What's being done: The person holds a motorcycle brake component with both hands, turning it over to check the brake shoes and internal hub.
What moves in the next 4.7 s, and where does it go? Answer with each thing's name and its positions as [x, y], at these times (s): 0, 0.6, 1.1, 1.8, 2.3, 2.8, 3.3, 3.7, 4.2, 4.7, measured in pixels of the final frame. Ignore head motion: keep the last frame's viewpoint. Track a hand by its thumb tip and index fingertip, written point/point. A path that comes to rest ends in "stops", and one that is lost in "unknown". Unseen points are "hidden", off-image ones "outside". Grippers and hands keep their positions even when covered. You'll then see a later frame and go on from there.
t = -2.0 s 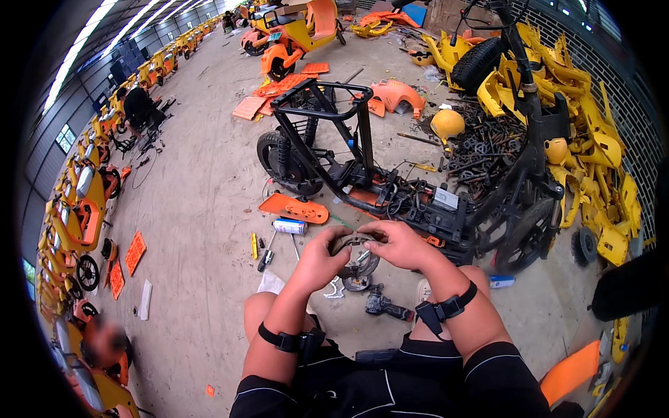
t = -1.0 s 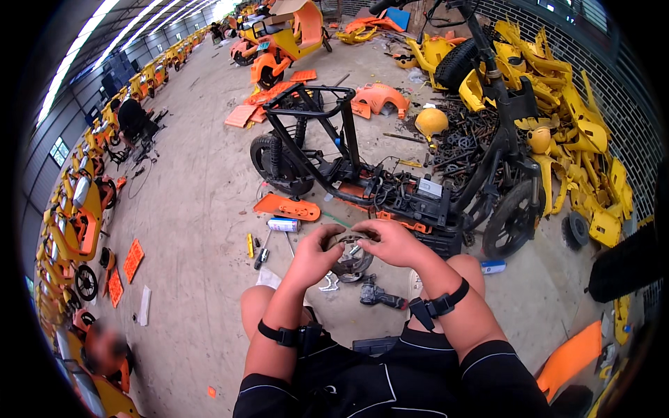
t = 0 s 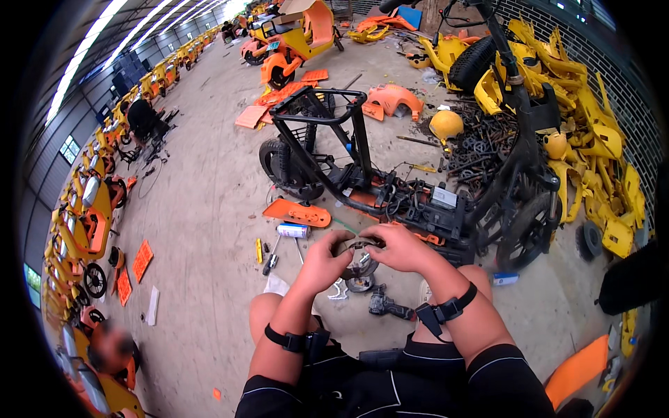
ring-shaped metal brake shoe assembly: [356, 257] [358, 265] [359, 249] [346, 269] [349, 258] [340, 255] [346, 262] [352, 250] [349, 228] [347, 246]
left hand: [352, 253]/[351, 238] [355, 264]/[353, 248] [356, 248]/[354, 233] [341, 267]/[339, 250] [346, 256]/[343, 240] [338, 252]/[335, 237] [327, 253]/[328, 239] [319, 235]/[343, 242] [315, 210]/[333, 216] [314, 228]/[331, 212]
right hand: [370, 251]/[364, 235] [368, 265]/[364, 249] [371, 246]/[365, 231] [386, 259]/[386, 256] [381, 251]/[391, 252] [374, 252]/[375, 238] [356, 252]/[350, 254] [368, 229]/[354, 239] [371, 212]/[356, 219] [360, 230]/[353, 236]

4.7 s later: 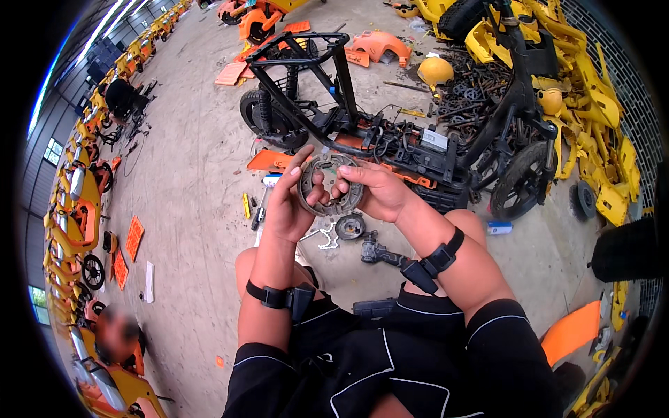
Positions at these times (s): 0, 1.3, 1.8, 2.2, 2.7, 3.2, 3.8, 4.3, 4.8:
ring-shaped metal brake shoe assembly: [331, 185] [322, 168] [329, 184] [330, 179] [326, 172] [331, 189] [336, 183] [326, 171] [330, 195]
left hand: [294, 167]/[312, 150] [319, 161]/[311, 150] [322, 177]/[316, 163] [323, 172]/[317, 158] [320, 164]/[316, 152] [325, 180]/[326, 169] [330, 172]/[331, 164] [319, 161]/[321, 153] [322, 186]/[325, 178]
right hand: [344, 166]/[337, 174] [326, 156]/[321, 155] [333, 171]/[330, 167] [333, 171]/[331, 168] [334, 158]/[327, 161] [337, 175]/[335, 179] [343, 168]/[339, 172] [331, 154]/[324, 160] [338, 176]/[335, 183]

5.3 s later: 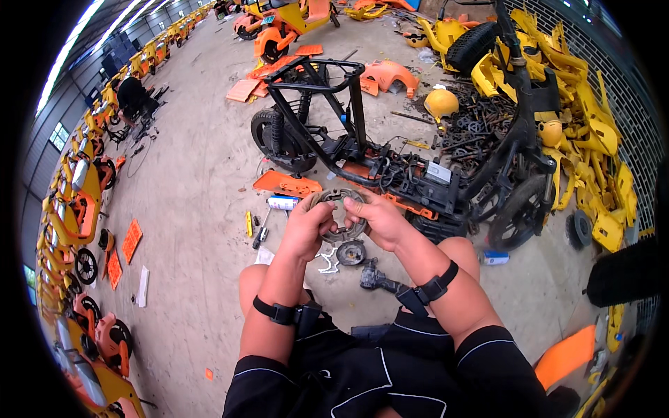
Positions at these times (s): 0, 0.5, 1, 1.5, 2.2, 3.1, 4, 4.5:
ring-shaped metal brake shoe assembly: [338, 214] [333, 201] [347, 236] [356, 226] [353, 225] [352, 217] [350, 242] [345, 222]
left hand: [331, 203]/[332, 202] [328, 191]/[323, 177] [336, 228]/[331, 213] [343, 215]/[341, 206] [338, 213]/[338, 203] [341, 207]/[338, 199] [338, 230]/[337, 223] [337, 201]/[339, 202]
right hand: [347, 197]/[343, 203] [336, 186]/[332, 189] [342, 227]/[351, 214] [351, 215]/[359, 208] [349, 215]/[359, 202] [351, 208]/[357, 198] [348, 233]/[351, 225] [345, 209]/[349, 203]

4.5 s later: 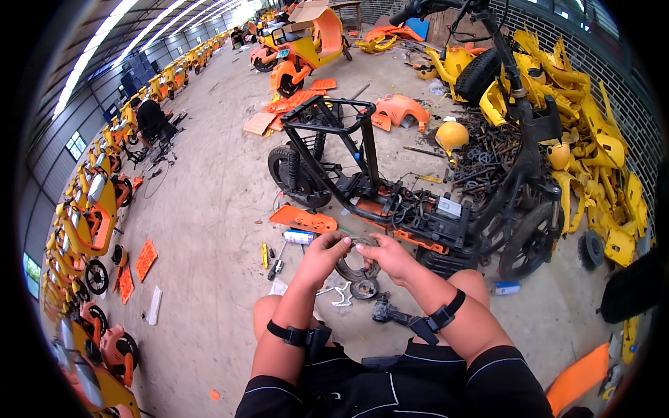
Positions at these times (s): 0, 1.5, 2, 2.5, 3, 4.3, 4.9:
left hand: [348, 239]/[350, 240] [348, 229]/[349, 231] [352, 224]/[351, 227] [351, 242]/[347, 242] [356, 227]/[353, 229] [345, 238]/[345, 238] [342, 227]/[344, 231]
right hand: [357, 246]/[360, 240] [358, 237]/[356, 239] [361, 231]/[359, 236] [361, 250]/[358, 253] [366, 235]/[363, 239] [356, 245]/[355, 247] [353, 235]/[353, 237]

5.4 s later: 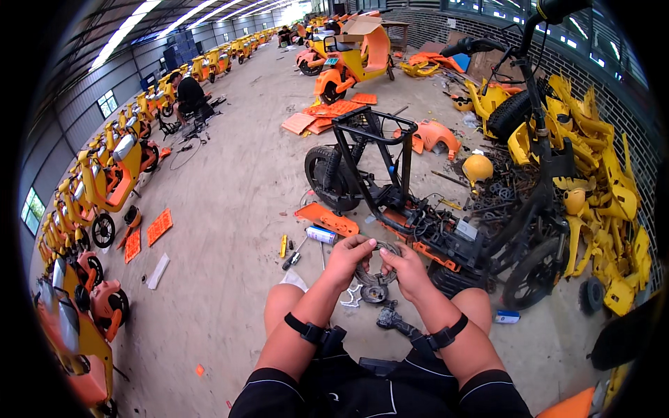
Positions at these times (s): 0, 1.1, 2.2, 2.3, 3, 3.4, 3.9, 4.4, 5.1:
ring-shaped metal brake shoe assembly: [377, 263] [387, 250] [388, 229] [389, 230] [381, 258] [384, 251] stops
left hand: [372, 240]/[373, 245] [384, 229]/[384, 231] [372, 212]/[380, 213] [370, 211]/[379, 213] [356, 235]/[372, 231] [364, 225]/[382, 227] [372, 220]/[389, 227] stops
right hand: [382, 250]/[381, 249] [392, 239]/[390, 237] [400, 217]/[395, 222] [399, 217]/[394, 222] [410, 237]/[395, 247] [405, 225]/[396, 237] [403, 221]/[391, 233] stops

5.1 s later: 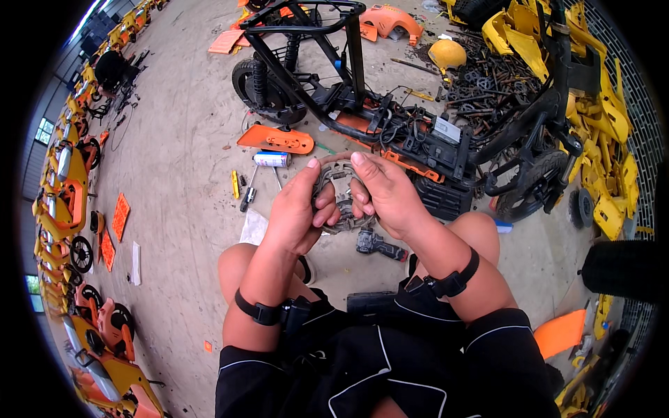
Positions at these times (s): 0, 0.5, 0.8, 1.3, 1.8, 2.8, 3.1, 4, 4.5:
right hand: [357, 152]/[343, 173] [357, 154]/[343, 173] [358, 153]/[342, 171] [363, 151]/[344, 173] [365, 152]/[346, 175] [363, 153]/[342, 172] [363, 152]/[340, 172] [363, 153]/[352, 181] [362, 155]/[353, 182]

